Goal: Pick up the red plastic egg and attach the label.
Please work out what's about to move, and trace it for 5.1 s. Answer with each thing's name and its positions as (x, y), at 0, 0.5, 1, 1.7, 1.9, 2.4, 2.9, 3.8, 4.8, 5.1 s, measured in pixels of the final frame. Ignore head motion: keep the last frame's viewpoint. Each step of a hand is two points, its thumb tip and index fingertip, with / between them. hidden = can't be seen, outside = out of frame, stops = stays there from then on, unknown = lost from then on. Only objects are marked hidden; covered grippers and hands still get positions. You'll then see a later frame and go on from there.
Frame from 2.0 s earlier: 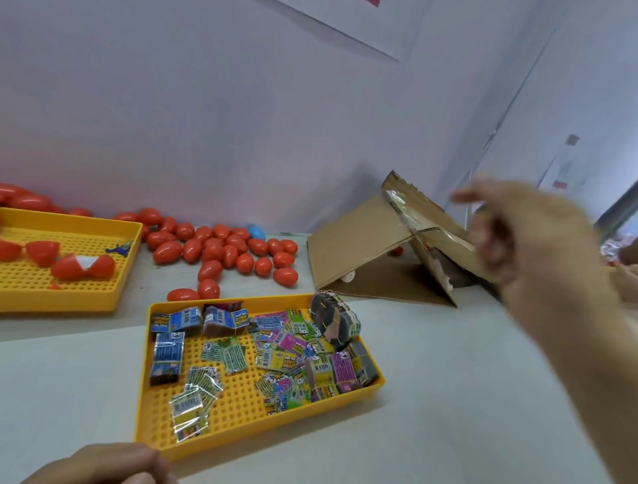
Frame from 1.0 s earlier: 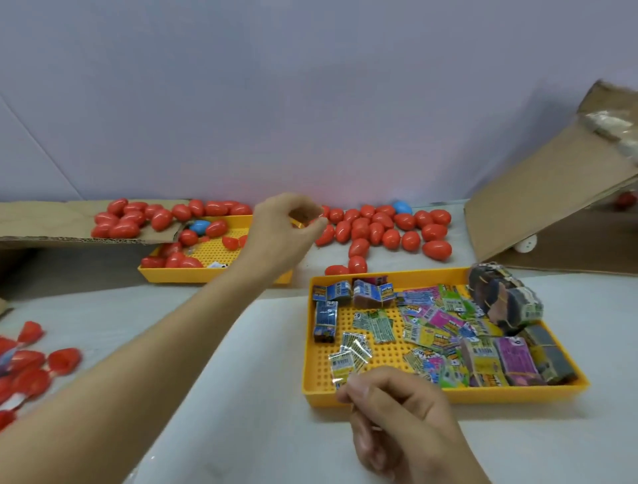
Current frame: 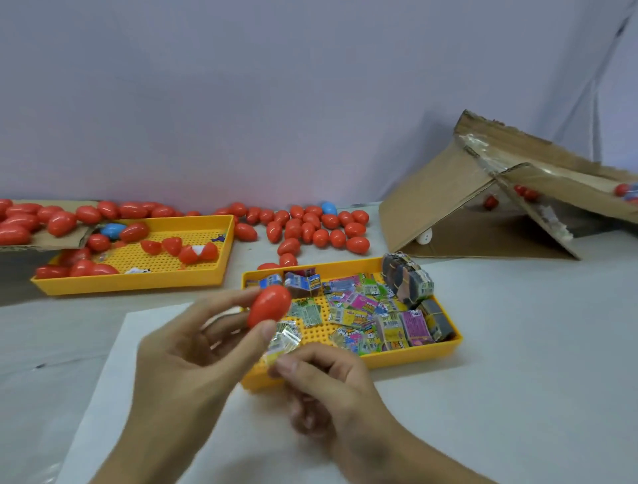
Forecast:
red plastic egg: (269, 305) (263, 404) (266, 436) (265, 408) (263, 410) (245, 395) (238, 403) (252, 408) (216, 423) (208, 429)
left hand: (270, 340)/(266, 294) (261, 425)/(265, 369) (310, 473)/(286, 379) (290, 435)/(264, 383) (289, 433)/(257, 384) (267, 420)/(251, 362) (203, 369)/(261, 460) (270, 417)/(247, 354) (278, 432)/(285, 379) (263, 412)/(278, 395)
right hand: (276, 363)/(268, 378) (294, 388)/(296, 413) (279, 400)/(269, 416) (284, 396)/(274, 441) (279, 397)/(275, 426) (339, 328)/(345, 298) (339, 328)/(340, 320) (339, 329)/(342, 315) (280, 415)/(294, 453) (282, 412)/(272, 391)

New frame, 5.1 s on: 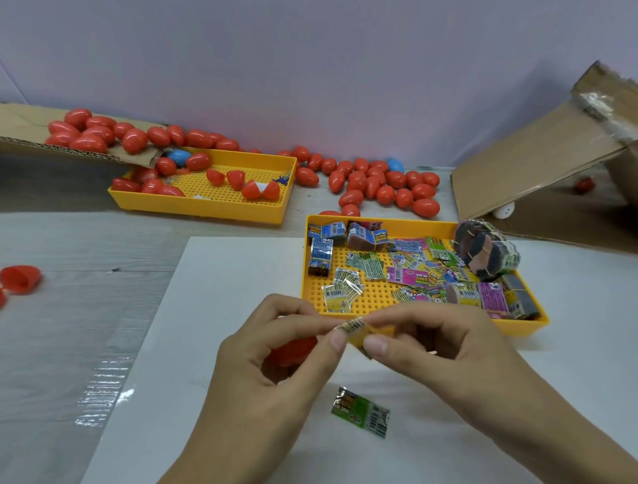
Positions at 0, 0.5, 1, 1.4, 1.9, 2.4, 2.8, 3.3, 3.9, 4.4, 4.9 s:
red plastic egg: (292, 350) (297, 356) (289, 363) (301, 364) (305, 362) (300, 349) (300, 363) (296, 356) (304, 359) (298, 354) (308, 360)
yellow sleeve label: (361, 331) (365, 334) (347, 344) (356, 359) (342, 358) (372, 348) (366, 346) (351, 349) (360, 373) (355, 373) (354, 397)
left hand: (353, 345)/(362, 333) (356, 351)/(367, 340) (348, 373)/(346, 388) (362, 370)/(350, 373) (356, 375)/(354, 366) (372, 390)/(366, 332) (376, 374)/(360, 366) (354, 366)/(340, 363) (351, 380)/(332, 329) (343, 373)/(323, 323) (356, 381)/(342, 322)
right hand: (368, 350)/(353, 329) (382, 353)/(386, 372) (356, 378)/(360, 369) (346, 398)/(341, 312) (354, 374)/(343, 321) (368, 359)/(355, 353) (364, 343)/(360, 361) (352, 357)/(354, 321) (354, 403)/(327, 352) (362, 415)/(356, 381) (363, 397)/(387, 416)

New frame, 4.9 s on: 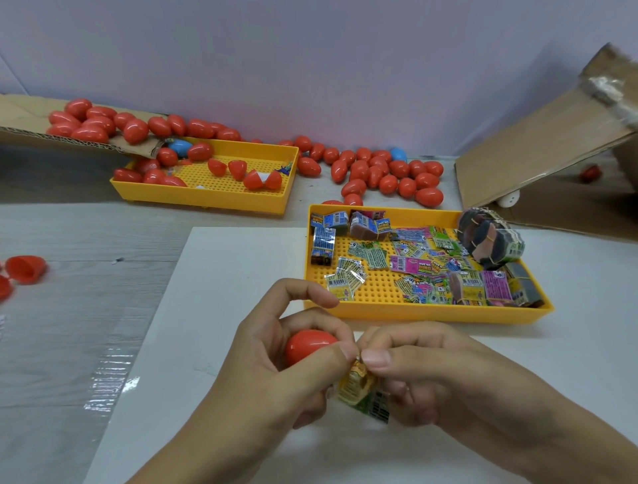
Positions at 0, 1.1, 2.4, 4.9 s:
red plastic egg: (311, 345) (308, 350) (332, 327) (365, 332)
yellow sleeve label: (357, 380) (364, 314) (368, 326) (391, 347)
left hand: (358, 365)/(344, 308) (384, 353)/(372, 343) (372, 358)/(355, 307) unknown
right hand: (366, 380)/(389, 399) (377, 331)/(379, 356) (374, 333)/(379, 360) (390, 335)/(345, 323)

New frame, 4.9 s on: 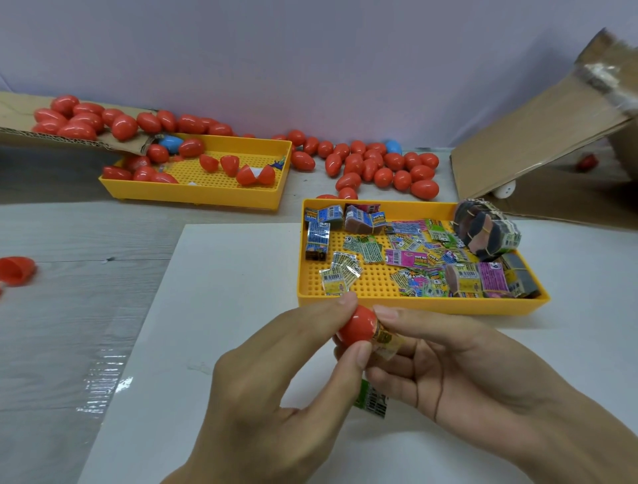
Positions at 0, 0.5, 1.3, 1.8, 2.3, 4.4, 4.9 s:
red plastic egg: (359, 326) (365, 329) (370, 335) (367, 331) (339, 317) hidden hidden
yellow sleeve label: (386, 341) (383, 340) (381, 342) (369, 331) (349, 317) hidden hidden
right hand: (384, 329)/(339, 318) (380, 320)/(348, 317) (375, 320)/(344, 321) (350, 360)/(399, 236) (367, 328)/(358, 282) unknown

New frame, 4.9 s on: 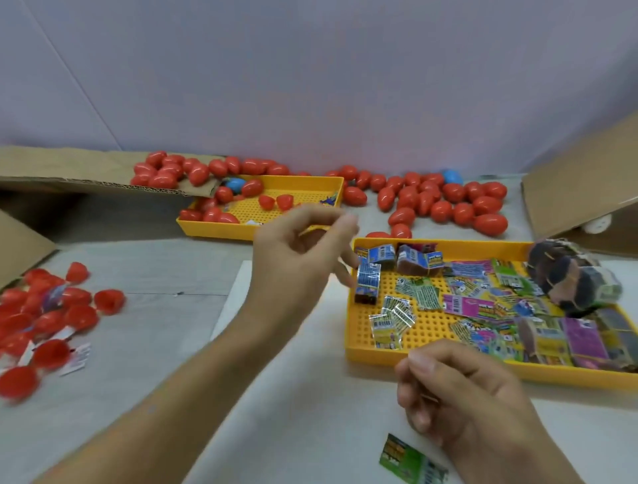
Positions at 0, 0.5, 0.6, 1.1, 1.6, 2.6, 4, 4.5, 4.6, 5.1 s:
red plastic egg: (354, 197) (366, 188) (364, 182) (410, 345) (429, 396) (417, 382) (405, 399) (361, 356) (357, 352) (351, 351)
left hand: (356, 221)/(360, 228) (362, 188)/(360, 180) (381, 188)/(378, 169) (429, 383)/(413, 339) (423, 428)/(432, 370) (410, 411)/(415, 366) (411, 438)/(405, 372) (371, 394)/(371, 344) (366, 387)/(366, 341) (372, 373)/(411, 368)
right hand: (434, 397)/(395, 389) (414, 370)/(392, 388) (414, 366)/(392, 384) (471, 345)/(450, 382) (447, 379)/(446, 437) (437, 399)/(424, 354) (385, 394)/(379, 333) (396, 361)/(404, 353) (402, 352)/(408, 349) (457, 399)/(436, 369)

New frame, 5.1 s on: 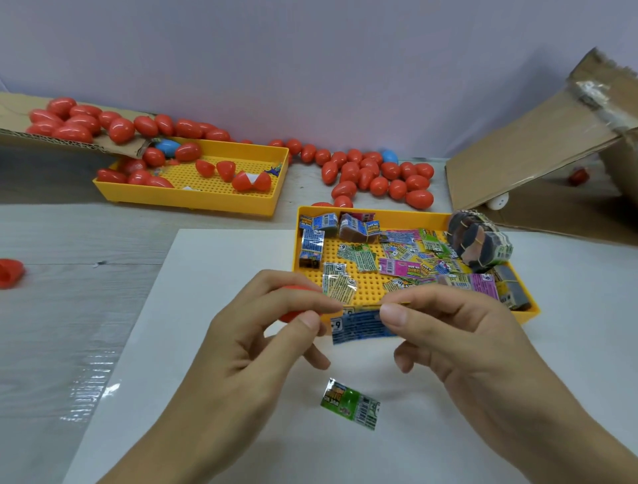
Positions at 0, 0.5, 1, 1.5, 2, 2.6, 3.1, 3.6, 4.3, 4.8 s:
red plastic egg: (297, 302) (301, 313) (287, 311) (306, 317) (281, 294) (306, 322) (305, 312) (296, 307) (292, 305) (303, 308)
blue sleeve label: (361, 324) (358, 326) (391, 297) (367, 326) (369, 319) (348, 360) (358, 304) (354, 317) (352, 318) (361, 338)
yellow sleeve label: (359, 307) (342, 330) (326, 352) stops
left hand: (317, 316)/(351, 310) (344, 337)/(340, 351) (373, 385)/(341, 354) (345, 343)/(340, 317) (376, 364)/(350, 305) (336, 353)/(325, 355) (373, 358)/(372, 329) (354, 338)/(350, 326) (353, 339)/(351, 320) (363, 358)/(364, 328)
right hand: (390, 329)/(372, 313) (390, 320)/(365, 315) (421, 291)/(391, 300) (385, 322)/(353, 323) (404, 329)/(360, 314) (346, 375)/(334, 308) (392, 337)/(366, 309) (367, 364)/(369, 296) (380, 330)/(380, 279) (365, 376)/(371, 365)

